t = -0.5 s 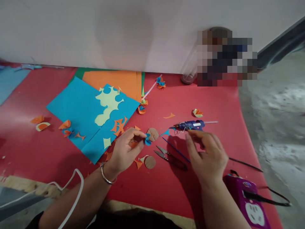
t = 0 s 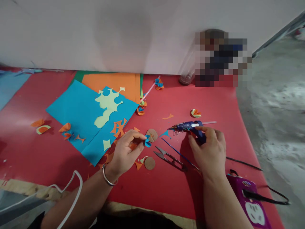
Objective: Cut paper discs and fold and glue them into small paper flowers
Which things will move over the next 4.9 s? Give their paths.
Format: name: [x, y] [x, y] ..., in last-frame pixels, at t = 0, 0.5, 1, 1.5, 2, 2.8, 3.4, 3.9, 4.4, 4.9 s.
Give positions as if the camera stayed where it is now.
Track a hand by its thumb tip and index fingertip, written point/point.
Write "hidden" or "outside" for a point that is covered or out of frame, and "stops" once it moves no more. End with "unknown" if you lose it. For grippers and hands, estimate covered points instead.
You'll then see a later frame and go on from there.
blue and orange folded paper flower: [148, 141] [149, 140] [150, 141] [150, 141] [150, 141] [150, 141] [137, 136] [141, 138] [143, 138] [145, 139]
blue hot glue gun: [194, 128] [186, 130] [179, 132] [178, 132] [177, 132] [178, 132] [198, 127] stops
left hand: [144, 141]/[146, 140] [143, 140]/[147, 142] [143, 141]/[148, 143] [143, 141]/[148, 144] [143, 141]/[148, 144] [142, 141]/[147, 144] [137, 134]/[131, 133] [139, 137]/[136, 136] [140, 139]/[139, 138] [138, 139]/[143, 140]
right hand: [190, 132]/[193, 129] [185, 136]/[188, 134] [178, 139]/[179, 137] [178, 138]/[179, 139] [177, 139]/[178, 140] [178, 138]/[179, 140] [194, 133]/[199, 132] [162, 138]/[158, 141] [152, 135]/[150, 140] [156, 139]/[151, 142]

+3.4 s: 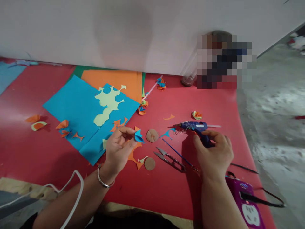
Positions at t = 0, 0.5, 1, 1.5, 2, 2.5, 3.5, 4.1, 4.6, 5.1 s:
blue and orange folded paper flower: [138, 136] [142, 138] [143, 138] [146, 139] [149, 140] [149, 140] [150, 140] [149, 139] [148, 139] [149, 132]
left hand: [139, 134]/[132, 133] [141, 137]/[137, 136] [141, 139]/[140, 138] [139, 139]/[145, 141] [141, 140]/[147, 145] [142, 141]/[148, 145] [142, 140]/[147, 145] [141, 139]/[147, 142] [140, 140]/[145, 138] [142, 131]/[145, 128]
right hand: [195, 134]/[200, 134] [162, 139]/[159, 142] [153, 135]/[150, 140] [157, 139]/[152, 142] [155, 141]/[149, 144] [155, 142]/[151, 145] [155, 142]/[150, 145] [155, 142]/[148, 142] [153, 144]/[149, 147] [158, 141]/[154, 147]

